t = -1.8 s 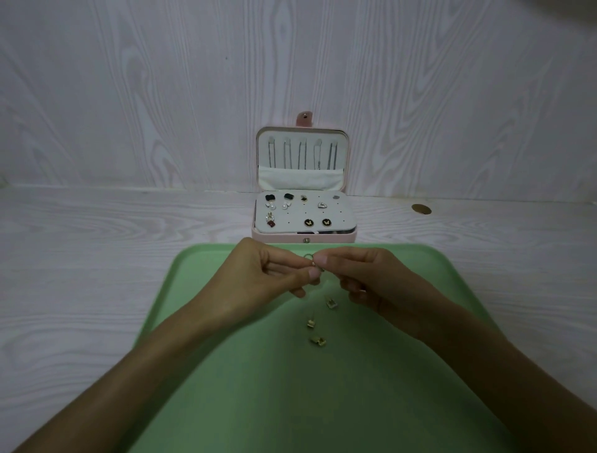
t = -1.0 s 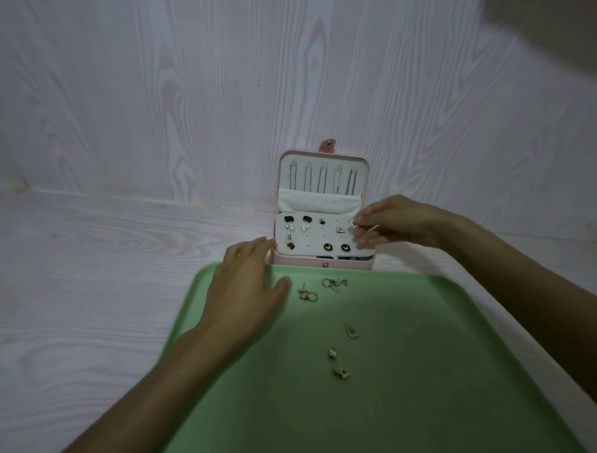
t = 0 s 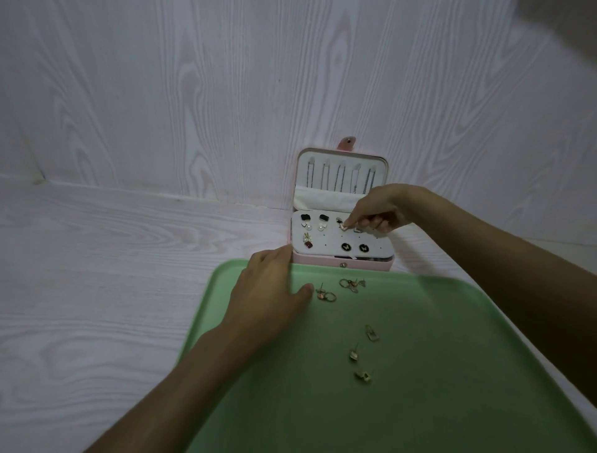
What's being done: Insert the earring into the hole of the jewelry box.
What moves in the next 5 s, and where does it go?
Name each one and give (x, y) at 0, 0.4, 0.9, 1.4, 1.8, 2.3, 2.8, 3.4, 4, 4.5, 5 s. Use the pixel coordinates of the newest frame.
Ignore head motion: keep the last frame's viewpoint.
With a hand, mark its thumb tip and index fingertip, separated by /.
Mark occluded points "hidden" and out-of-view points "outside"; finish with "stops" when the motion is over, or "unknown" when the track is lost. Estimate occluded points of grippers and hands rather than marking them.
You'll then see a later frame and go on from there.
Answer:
gold rectangular earring: (371, 334) (371, 334) (371, 334) (368, 305) (365, 279) (331, 230) (328, 235) stops
black and gold stud earring: (354, 356) (354, 356) (354, 356) (354, 356) (354, 356) (354, 356) (354, 356) (354, 356) (354, 356) (349, 330) (347, 317)
red gem earring: (363, 375) (363, 375) (363, 375) (363, 375) (363, 375) (363, 375) (363, 375) (363, 375) (363, 375) (332, 327) (335, 277)
left hand: (315, 273)/(300, 240) (308, 276)/(301, 242) (362, 336)/(361, 327) (365, 349)/(355, 338) (333, 255)/(340, 278) (295, 273)/(297, 230) (299, 275)/(293, 229) (300, 276)/(295, 230) (300, 271)/(299, 239) (337, 336)/(331, 328) (334, 282)/(334, 290)
right hand: (345, 229)/(360, 222) (346, 230)/(363, 223) (367, 321)/(368, 310) (366, 316)/(362, 315) (376, 282)/(360, 277) (331, 223)/(332, 226) (326, 232)/(332, 233) (329, 232)/(340, 236) (338, 236)/(340, 235) (339, 334)/(336, 320) (341, 310)/(337, 313)

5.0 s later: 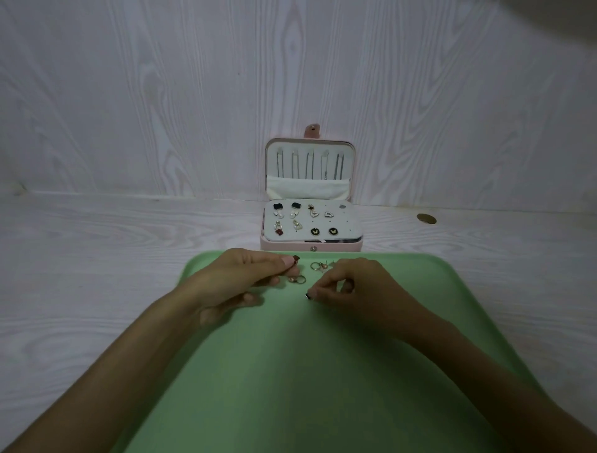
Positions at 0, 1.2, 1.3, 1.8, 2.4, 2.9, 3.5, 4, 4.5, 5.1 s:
black and gold stud earring: (309, 295) (312, 299) (312, 299) (312, 299) (312, 299) (312, 299) (309, 287) (308, 235) (322, 199) (328, 204)
red gem earring: (296, 259) (301, 227) (301, 228) (302, 229) (299, 230) stops
left hand: (296, 264)/(300, 272) (267, 260)/(260, 219) (268, 260)/(260, 219) (270, 262)/(261, 219) (271, 266)/(261, 221) (270, 264)/(289, 253) (316, 294)/(316, 290) (308, 240)/(318, 244) (312, 210)/(314, 203) (263, 213)/(267, 207)
right hand: (309, 291)/(307, 294) (300, 225)/(308, 230) (298, 226)/(307, 233) (300, 228)/(308, 232) (296, 233)/(311, 231) (312, 273)/(311, 271) (311, 276)/(311, 289) (315, 235)/(310, 233) (319, 195)/(317, 196) (328, 203)/(340, 203)

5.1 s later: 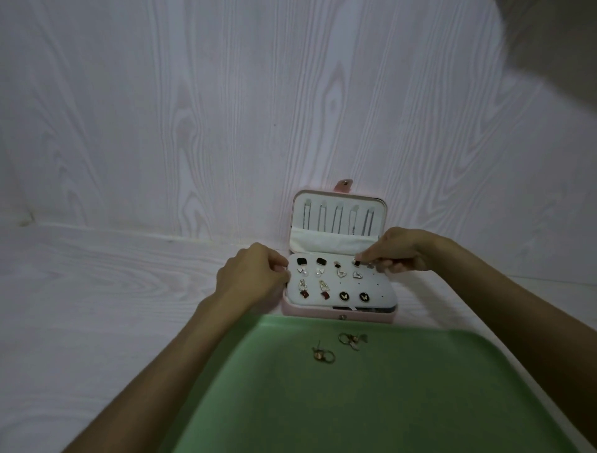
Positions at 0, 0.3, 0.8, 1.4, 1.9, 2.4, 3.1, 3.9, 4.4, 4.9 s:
black and gold stud earring: (356, 262) (356, 263) (356, 261) (355, 253) (365, 246) (355, 260) (353, 260) (353, 266) stops
left hand: (286, 268)/(290, 261) (286, 267)/(291, 261) (287, 268)/(291, 260) (353, 231)/(352, 235) (363, 246)/(356, 245) (353, 261)/(350, 257) (349, 260)/(343, 254) (356, 261)/(343, 250) (337, 315)/(346, 316) (357, 345)/(368, 330)
right hand: (356, 262)/(371, 264) (356, 262)/(373, 264) (358, 263)/(375, 262) (357, 253)/(368, 259) (368, 247)/(370, 253) (381, 265)/(373, 263) (381, 269)/(373, 265) (394, 265)/(385, 260) (358, 338)/(364, 327) (361, 333)/(356, 336)

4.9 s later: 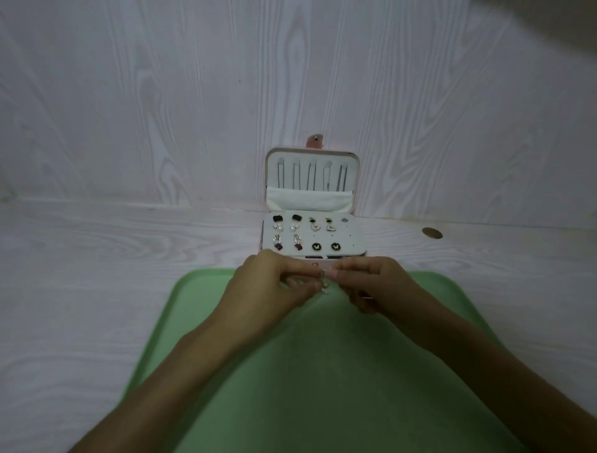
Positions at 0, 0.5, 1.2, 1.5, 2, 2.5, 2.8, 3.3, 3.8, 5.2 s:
silver clover stud earring: (324, 273) (338, 243) (349, 222) (348, 223) (346, 225) stops
hoop earring with bead: (295, 300) (295, 300) (295, 300) (295, 300) (295, 300) (295, 300) (295, 300) (295, 300) (313, 282) (359, 240)
left hand: (322, 285)/(332, 272) (316, 266)/(316, 256) (263, 265)/(262, 226) (269, 263)/(264, 223) (272, 268)/(265, 225) (259, 256)/(278, 248) (293, 282)/(290, 283) (281, 256)/(291, 269) (304, 280)/(314, 277) (261, 268)/(267, 236)
right hand: (326, 275)/(322, 278) (346, 248)/(333, 244) (348, 216)/(348, 220) (347, 220)/(350, 222) (343, 225)/(352, 228) (358, 209)/(358, 221) (293, 296)/(297, 291) (297, 289)/(292, 299) (314, 273)/(312, 290) (360, 238)/(358, 243)

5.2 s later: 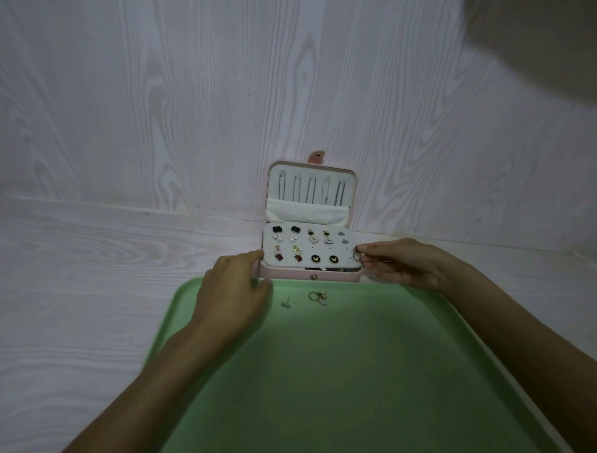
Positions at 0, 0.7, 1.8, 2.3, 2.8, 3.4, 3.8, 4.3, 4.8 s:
hoop earring with bead: (357, 253) (335, 248) (354, 251) stops
hoop earring with bead: (316, 296) (316, 296) (316, 296) (316, 296) (318, 294) (319, 293) (333, 276) (350, 256) (358, 256)
left hand: (263, 277)/(269, 247) (271, 273)/(270, 251) (273, 272)/(268, 249) (267, 273)/(268, 251) (289, 268)/(299, 268) (327, 300)/(329, 290) (320, 284)/(315, 282) (303, 273)/(305, 265) (261, 276)/(258, 243)
right hand: (358, 252)/(355, 256) (331, 246)/(345, 247) (349, 251)/(368, 250) (350, 237)/(355, 247) (321, 287)/(322, 291) (314, 283)/(317, 302) (317, 277)/(308, 282) (355, 246)/(340, 255) (354, 248)/(354, 254)

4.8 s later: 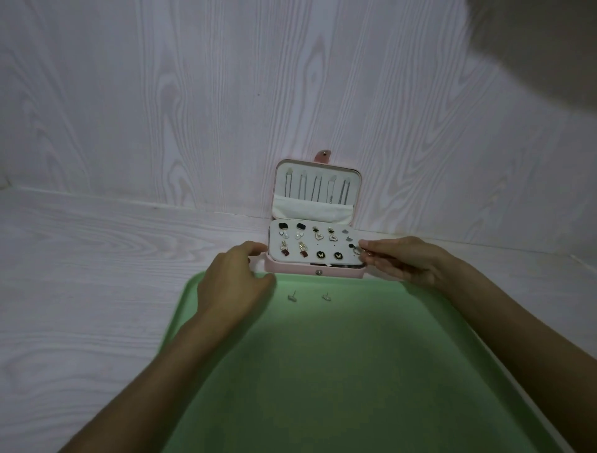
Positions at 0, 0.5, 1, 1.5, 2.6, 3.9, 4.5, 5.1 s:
small silver stud earring: (326, 298) (326, 298) (326, 298) (321, 297) (321, 277) (332, 239) stops
left hand: (269, 270)/(266, 239) (272, 273)/(269, 238) (272, 273)/(268, 238) (312, 291)/(298, 270) (314, 278)/(338, 273) (297, 294)/(297, 294) stops
right hand: (358, 245)/(358, 251) (349, 253)/(355, 255) (352, 247)/(356, 252) (320, 297)/(321, 296) (327, 276)/(323, 268) (335, 238)/(334, 238) (340, 246)/(333, 242) (338, 241)/(329, 241)

